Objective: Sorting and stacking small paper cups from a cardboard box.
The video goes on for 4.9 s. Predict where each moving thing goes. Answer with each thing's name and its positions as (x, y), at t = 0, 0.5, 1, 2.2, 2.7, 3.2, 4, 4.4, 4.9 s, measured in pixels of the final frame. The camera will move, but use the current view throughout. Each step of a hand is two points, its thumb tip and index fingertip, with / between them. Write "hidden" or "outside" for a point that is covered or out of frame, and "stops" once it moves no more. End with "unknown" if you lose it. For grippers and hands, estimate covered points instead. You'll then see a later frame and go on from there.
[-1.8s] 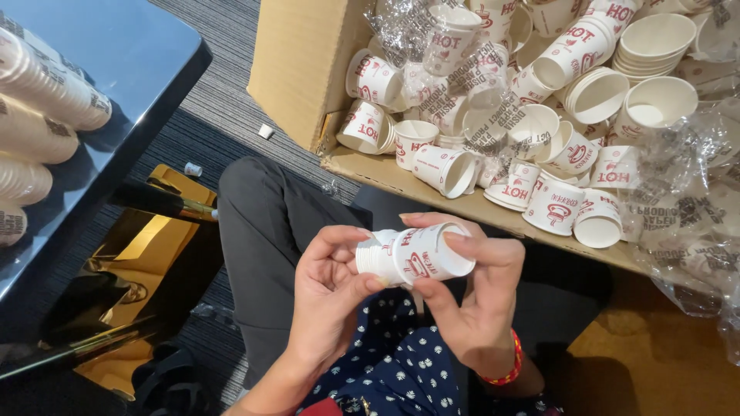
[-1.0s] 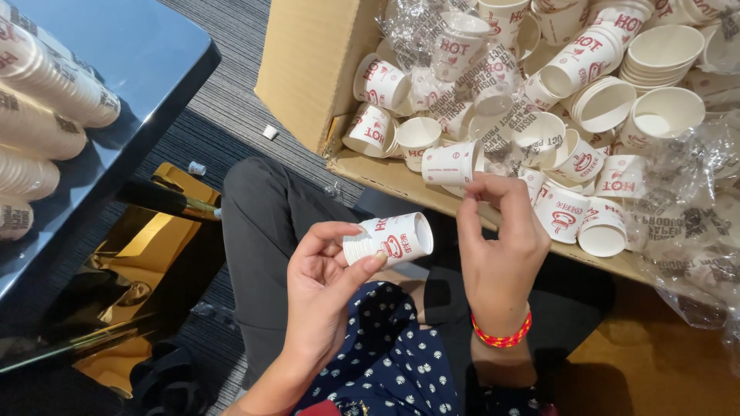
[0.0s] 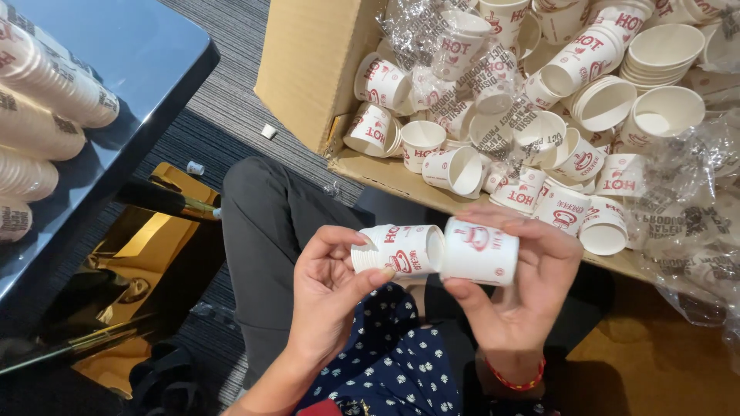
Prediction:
stack of nested paper cups: (395, 251) (388, 238) (394, 248) (393, 249) (409, 261) (404, 258) stops
white paper cup with red print: (480, 251) (405, 233) (413, 248) hidden hidden hidden hidden hidden hidden
white paper cup with red print: (453, 170) (460, 177) (477, 250) (450, 254) (444, 256) (420, 248) stops
white paper cup with red print: (519, 190) (519, 190) (519, 190) (519, 190) (519, 190) (519, 190) (519, 186) (563, 182) (636, 175)
left hand: (383, 275)/(363, 241) (374, 256)/(358, 227) (380, 266)/(362, 232) (407, 277)/(397, 214) (409, 283)/(415, 227) (409, 275)/(413, 230) (409, 269)/(409, 226) (412, 271)/(412, 227) (416, 278)/(408, 228)
right hand: (442, 278)/(494, 221) (455, 210)/(462, 181) (439, 269)/(487, 215) (443, 289)/(494, 254) (436, 286)/(454, 243) (519, 209)/(534, 185) (508, 198)/(538, 175) (487, 193)/(515, 160) (639, 220)/(684, 178)

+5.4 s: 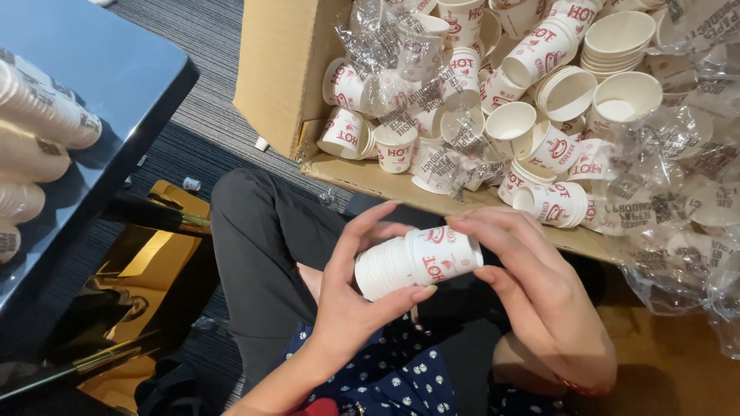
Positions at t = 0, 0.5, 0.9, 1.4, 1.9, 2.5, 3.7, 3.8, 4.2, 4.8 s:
stack of nested paper cups: (395, 265) (399, 260) (406, 271) (401, 264) (399, 261) (394, 260) (397, 262) (399, 266) (391, 280) (392, 267)
white paper cup with red print: (444, 253) (519, 228) (431, 262) (426, 252) (422, 248) (417, 248) (420, 250) (423, 255) hidden hidden
white paper cup with red print: (549, 203) (549, 203) (549, 203) (551, 209) (536, 208) (534, 163) (528, 241) (502, 238) (433, 259) (410, 254)
left hand: (425, 293)/(403, 222) (416, 289)/(404, 230) (422, 305)/(415, 239) (417, 293)/(408, 233) (415, 289)/(405, 231) (411, 287)/(400, 229) (413, 292)/(404, 232) (415, 298)/(406, 232) (415, 304)/(408, 228) (403, 280)/(403, 233)
right hand: (482, 268)/(463, 222) (532, 252)/(522, 203) (481, 263)/(469, 213) (526, 228)/(541, 182) (534, 229)/(552, 177) (533, 190)/(562, 157) (495, 262)/(539, 210) (487, 269)/(511, 207) (422, 294)/(438, 230) (491, 209)/(514, 179)

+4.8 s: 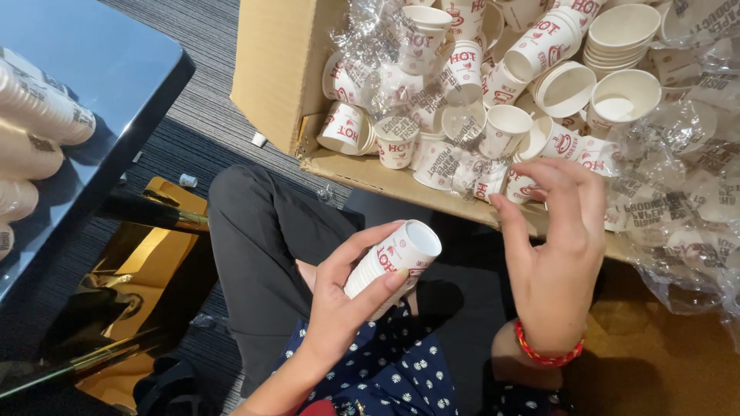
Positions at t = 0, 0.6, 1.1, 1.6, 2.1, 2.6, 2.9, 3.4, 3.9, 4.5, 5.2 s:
stack of nested paper cups: (390, 263) (388, 261) (388, 261) (399, 269) (392, 277) (389, 275) (387, 263) (390, 265) (398, 282) (381, 276) (388, 265)
white paper cup with red print: (407, 250) (405, 246) (405, 246) (420, 259) (412, 267) hidden hidden hidden hidden hidden hidden
white paper cup with red print: (480, 178) (489, 171) (595, 157) (478, 226) (465, 239) (419, 251) (404, 246) (409, 247) (416, 272) hidden hidden
white paper cup with red print: hidden hidden hidden hidden hidden hidden hidden (494, 239) (479, 254) (424, 248) (406, 246)
left hand: (401, 276)/(400, 230) (398, 274)/(397, 227) (400, 275)/(396, 227) (411, 291)/(410, 240) (416, 303)/(389, 221) (406, 299)/(390, 225) (395, 284)/(392, 231) (403, 286)/(397, 232) (423, 314)/(401, 230) (400, 302)/(381, 222) (400, 284)/(393, 231)
right hand: (488, 203)/(511, 173) (519, 192)/(530, 162) (554, 184)/(615, 158) (469, 265)/(470, 223) (459, 262)/(486, 204) (408, 265)/(438, 226) (499, 205)/(515, 190) (525, 271)/(534, 226) (511, 278)/(490, 212) (413, 282)/(441, 222) (501, 175)/(496, 152)

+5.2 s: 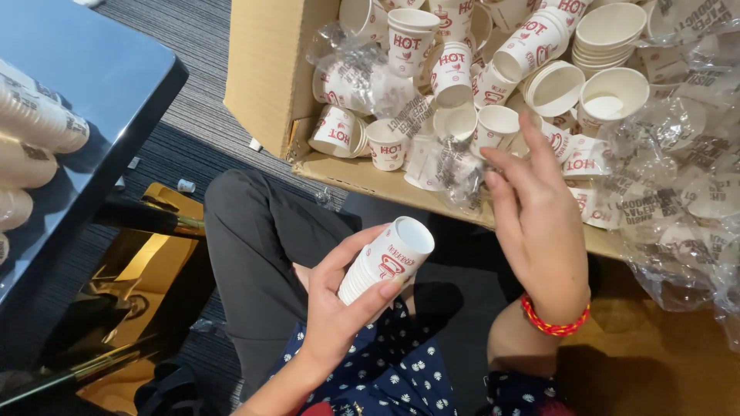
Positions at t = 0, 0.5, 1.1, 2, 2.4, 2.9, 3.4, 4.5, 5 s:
stack of nested paper cups: (384, 266) (387, 265) (367, 276) (411, 284) (423, 276) (469, 262) (416, 256) (495, 234) (490, 223)
white paper cup with red print: (496, 128) (569, 246) (376, 259) (428, 252) hidden hidden hidden hidden hidden
white paper cup with red print: hidden (526, 152) (526, 152) (522, 205) (450, 243) (493, 230) (409, 218) hidden hidden
white paper cup with red print: (334, 132) (334, 132) (334, 132) (334, 132) (334, 132) (334, 132) (362, 116) (506, 200) (494, 187)
left hand: (396, 285)/(389, 233) (398, 286)/(392, 233) (373, 301)/(354, 226) (401, 276)/(414, 251) (421, 280)/(412, 205) (368, 180)/(351, 147) (338, 108)/(333, 105) (367, 160)/(364, 136) (361, 142)/(368, 119)
right hand: (494, 174)/(489, 151) (494, 229)/(588, 210) (403, 283)/(396, 211) (500, 221)/(549, 178) (441, 268)/(466, 205) (448, 282)/(539, 183) (408, 275)/(403, 161) (475, 250)/(533, 169) (469, 240)/(519, 144)

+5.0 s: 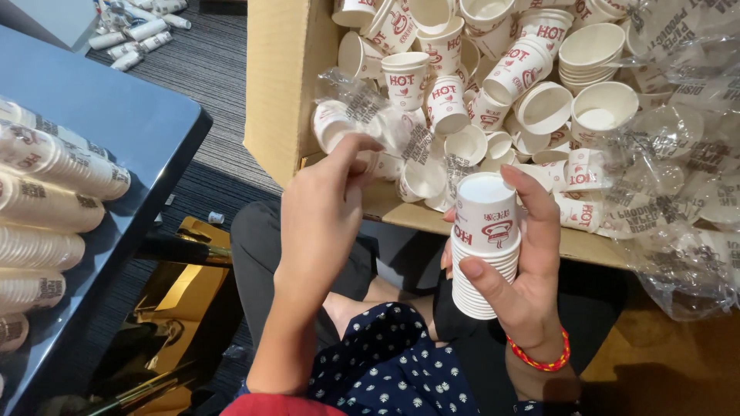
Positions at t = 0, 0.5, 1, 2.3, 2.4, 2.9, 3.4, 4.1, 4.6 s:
stack of nested paper cups: (486, 245) (485, 236) (516, 234) (504, 241) (470, 250) (501, 223) (456, 241) (469, 253) (463, 254)
white paper cup with red print: (487, 210) (484, 201) (531, 194) (506, 202) (458, 217) hidden hidden hidden hidden
short stack of paper cups: (376, 165) (424, 144) (465, 181) (416, 160) (417, 159) (513, 179) (464, 196) (485, 202) (480, 204)
left hand: (363, 172)/(367, 150) (397, 169)/(393, 158) (427, 197)/(439, 181) (411, 155)/(422, 119) (399, 149)/(399, 104) (495, 260)/(463, 163) (448, 249)/(430, 206) (446, 228)/(459, 215) (435, 226)/(455, 214)
right hand: (465, 262)/(509, 167) (458, 247)/(508, 167) (496, 240)/(562, 148) (486, 255)/(527, 164) (452, 259)/(485, 174) (515, 237)/(534, 162) (483, 265)/(504, 228) (504, 233)/(502, 149) (497, 245)/(499, 164)

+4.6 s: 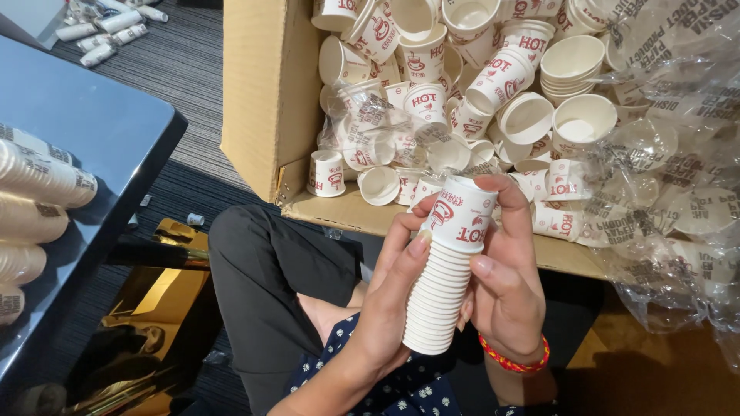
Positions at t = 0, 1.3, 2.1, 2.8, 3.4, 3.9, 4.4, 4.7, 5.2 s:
stack of nested paper cups: (446, 266) (439, 269) (431, 266) (435, 271) (433, 267) stops
short stack of paper cups: (462, 215) (454, 213) (443, 211) (449, 214) (446, 211) stops
left hand: (417, 238)/(438, 224) (405, 236)/(437, 223) (397, 235)/(433, 225) stops
right hand: (480, 258)/(481, 173) (469, 277)/(477, 170) (458, 278)/(467, 168) (456, 288)/(476, 169) (450, 289)/(480, 163) (449, 291)/(480, 162) (454, 300)/(482, 165) (445, 303)/(483, 164) (441, 309)/(485, 164)

